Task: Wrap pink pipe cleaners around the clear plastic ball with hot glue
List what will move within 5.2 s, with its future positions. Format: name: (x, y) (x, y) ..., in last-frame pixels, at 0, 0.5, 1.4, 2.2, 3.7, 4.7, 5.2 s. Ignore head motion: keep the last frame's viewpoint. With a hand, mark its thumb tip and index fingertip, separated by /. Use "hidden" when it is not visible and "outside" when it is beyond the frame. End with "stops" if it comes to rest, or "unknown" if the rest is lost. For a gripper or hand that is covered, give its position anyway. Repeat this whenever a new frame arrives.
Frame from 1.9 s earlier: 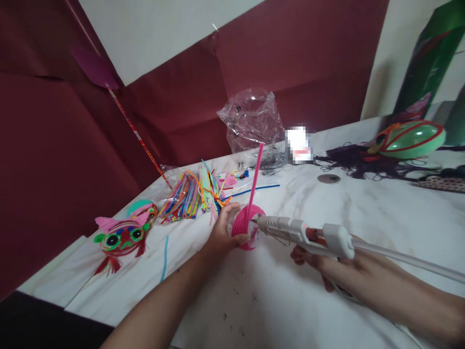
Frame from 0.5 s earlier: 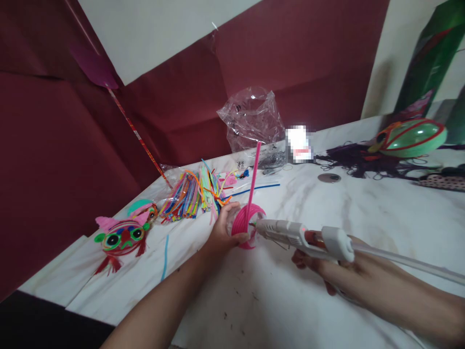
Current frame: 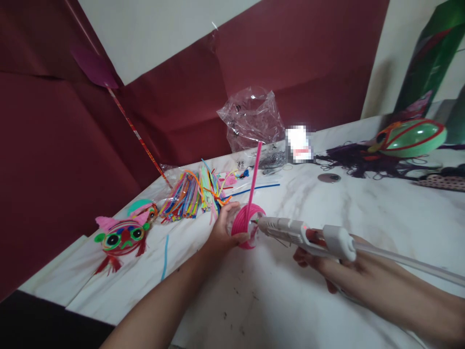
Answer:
right hand: (301, 253)/(303, 263) (312, 247)/(312, 263) (310, 250)/(303, 264) (308, 250)/(299, 261) (307, 255)/(304, 267) (306, 253)/(304, 270) (307, 250)/(302, 263)

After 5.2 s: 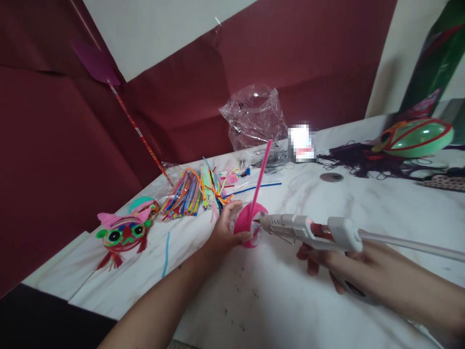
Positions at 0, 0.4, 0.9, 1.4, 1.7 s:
right hand: (310, 247)/(304, 260) (312, 252)/(312, 272) stops

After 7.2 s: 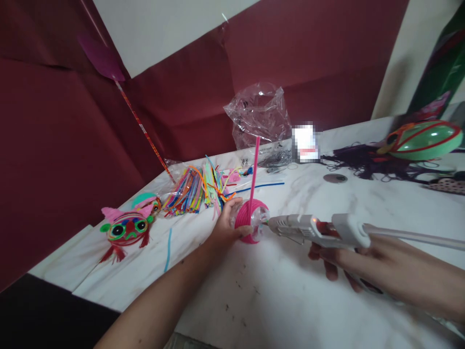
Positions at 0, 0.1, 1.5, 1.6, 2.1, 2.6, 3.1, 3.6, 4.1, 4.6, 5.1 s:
white hot glue gun: (324, 231) (324, 235) (308, 245) stops
left hand: (254, 229)/(242, 202) (254, 229)/(242, 202) (256, 231)/(237, 203) (255, 231)/(236, 203) (254, 231)/(236, 204) (251, 223)/(234, 201) (249, 220)/(233, 199) (256, 226)/(240, 203) (259, 232)/(242, 205) (254, 224)/(239, 202) (250, 220)/(235, 200)
right hand: (324, 246)/(318, 265) (322, 258)/(319, 276) (278, 232)/(274, 238) (275, 231)/(273, 237) (286, 216)/(286, 221) (316, 199)/(314, 203) (337, 203)/(336, 193) (295, 208)/(295, 217) (272, 222)/(276, 234) (336, 193)/(334, 187) (346, 192)/(344, 187)

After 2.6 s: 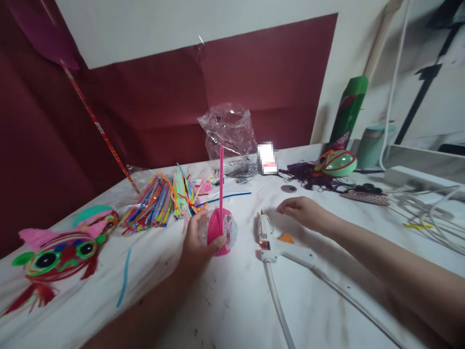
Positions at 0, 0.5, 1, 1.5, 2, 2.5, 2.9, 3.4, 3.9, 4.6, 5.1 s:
clear plastic ball wrapped with pink pipe cleaner: (219, 231) (216, 231) (222, 234) (224, 237) (222, 234) (218, 231) (224, 238) (224, 240) (224, 243) stops
left hand: (222, 235)/(206, 213) (220, 233)/(204, 212) (227, 239)/(211, 215) (229, 245)/(214, 217) (225, 237)/(211, 214) (221, 233)/(207, 212) (231, 247)/(214, 217) (232, 251)/(215, 220) (231, 251)/(216, 223) stops
right hand: (276, 209)/(275, 212) (290, 211)/(289, 203) (260, 219)/(260, 226) (241, 234)/(244, 244) (289, 203)/(288, 198) (296, 202)/(295, 198) (236, 225)/(232, 217) (231, 233)/(240, 235) (232, 236)/(241, 238) stops

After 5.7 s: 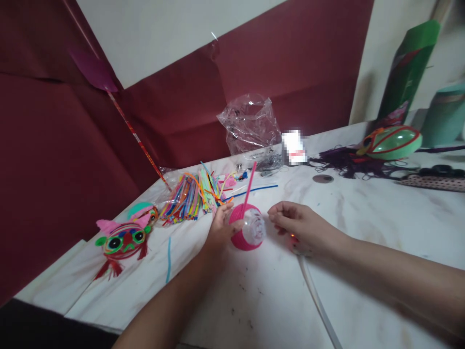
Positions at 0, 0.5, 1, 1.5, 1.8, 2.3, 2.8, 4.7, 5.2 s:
clear plastic ball wrapped with pink pipe cleaner: (246, 227) (253, 229) (256, 229) (257, 230) (258, 228) (254, 228) (255, 229) (252, 227) (256, 230)
left hand: (244, 220)/(233, 206) (250, 231)/(240, 210) (255, 240)/(245, 209) (268, 250)/(250, 211) (268, 250)/(252, 212) (265, 250)/(249, 212) (266, 249)/(250, 213) (250, 231)/(240, 208) (254, 235)/(244, 209)
right hand: (265, 218)/(271, 218) (271, 237)/(261, 218) (275, 240)/(263, 218) (269, 225)/(272, 229) (272, 236)/(273, 241) (272, 235)/(269, 241) (271, 229)/(272, 234) unknown

